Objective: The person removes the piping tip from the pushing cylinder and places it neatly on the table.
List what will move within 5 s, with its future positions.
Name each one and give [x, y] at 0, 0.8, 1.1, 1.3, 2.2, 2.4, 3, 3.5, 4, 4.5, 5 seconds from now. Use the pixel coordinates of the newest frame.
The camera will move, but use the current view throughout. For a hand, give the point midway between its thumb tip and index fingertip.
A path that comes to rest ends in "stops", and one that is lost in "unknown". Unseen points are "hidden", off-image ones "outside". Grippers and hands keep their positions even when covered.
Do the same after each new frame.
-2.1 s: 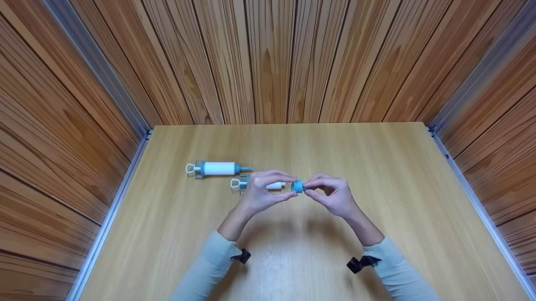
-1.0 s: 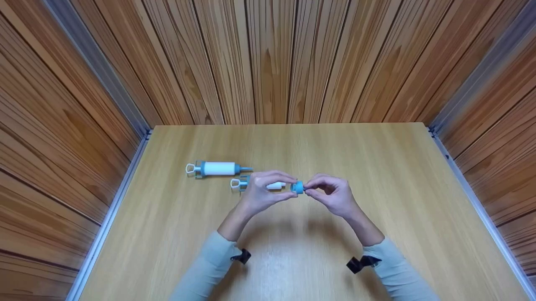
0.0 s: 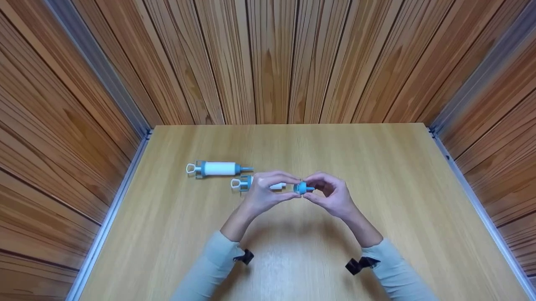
blue screw ring: [302, 188] [306, 187] [306, 187] [309, 187] [325, 182] [329, 179] [340, 169] [346, 167] [351, 167] [358, 170] [361, 174]
blue piping tip: [308, 189] [302, 189] [302, 189] [302, 189] [304, 186] [307, 183] [317, 169] [324, 163] [327, 168] [332, 171] [335, 176]
left hand: [304, 189] [301, 190] [302, 190] [301, 190] [302, 187] [305, 184] [314, 172] [320, 166] [325, 169] [331, 172] [334, 177]
right hand: [308, 190] [312, 189] [312, 189] [314, 189] [329, 184] [335, 180] [346, 172] [352, 169] [358, 169] [364, 171] [367, 175]

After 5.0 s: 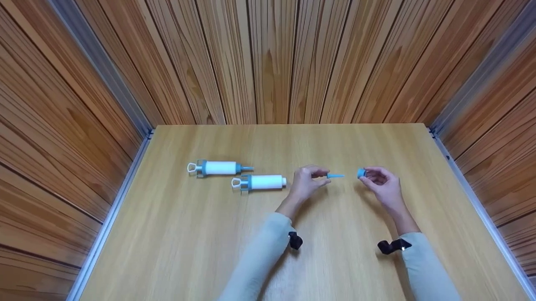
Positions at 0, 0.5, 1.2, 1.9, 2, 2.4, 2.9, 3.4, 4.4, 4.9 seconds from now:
blue screw ring: [361, 173] [362, 178] [360, 183] stops
blue piping tip: [335, 176] [331, 180] [328, 184] stops
left hand: [333, 176] [330, 181] [328, 185] [327, 185] [327, 184] [327, 184] [328, 184] [328, 180] [317, 170] [297, 164]
right hand: [367, 174] [366, 179] [366, 184] [364, 185] [364, 185] [362, 185] [362, 184] [365, 178] [342, 170] [327, 171]

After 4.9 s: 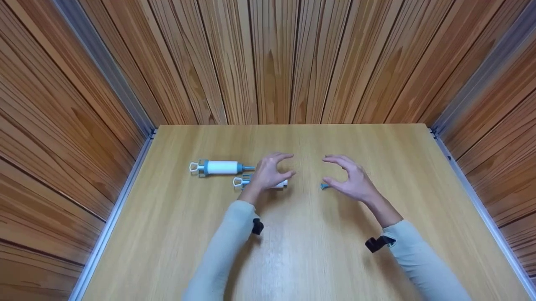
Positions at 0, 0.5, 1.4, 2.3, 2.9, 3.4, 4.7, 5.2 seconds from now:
left hand: [298, 164] [281, 160] [259, 161] [234, 165] [229, 169] [227, 171] [228, 166] [230, 165]
right hand: [327, 170] [319, 171] [325, 171] [325, 180] [328, 179] [336, 178] stops

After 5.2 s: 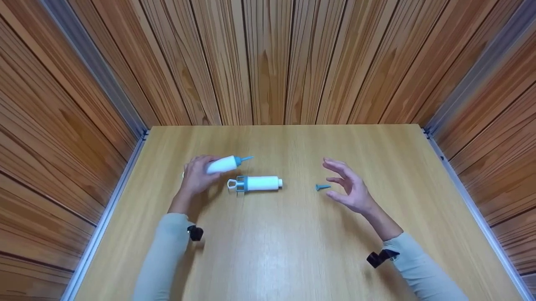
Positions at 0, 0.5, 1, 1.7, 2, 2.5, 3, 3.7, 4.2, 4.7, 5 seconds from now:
white piping syringe with blue nozzle: [220, 166] [226, 169] [239, 174] [257, 181] [264, 185] [276, 186] [285, 185] [287, 185] [286, 187] stops
left hand: [225, 167] [231, 169] [245, 175] [263, 183] [270, 187] [282, 188] [290, 186] [294, 187] [294, 190] [292, 193] [291, 194]
right hand: [331, 179] [334, 175] [332, 179] [326, 184] [324, 184] [317, 188] [313, 188] [314, 188] [314, 191] [313, 193] [311, 194]

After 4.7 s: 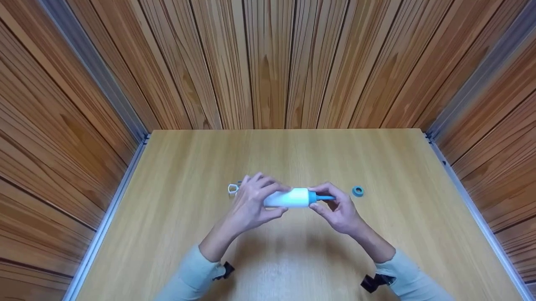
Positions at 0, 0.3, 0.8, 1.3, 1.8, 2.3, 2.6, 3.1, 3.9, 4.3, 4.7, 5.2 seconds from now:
white piping syringe with blue nozzle: [285, 198] [284, 199] [284, 201] [283, 202] [284, 204] [282, 205] [284, 206] stops
left hand: [293, 199] [292, 200] [291, 203] [292, 205] [292, 206] [292, 207] [291, 209] [293, 210] stops

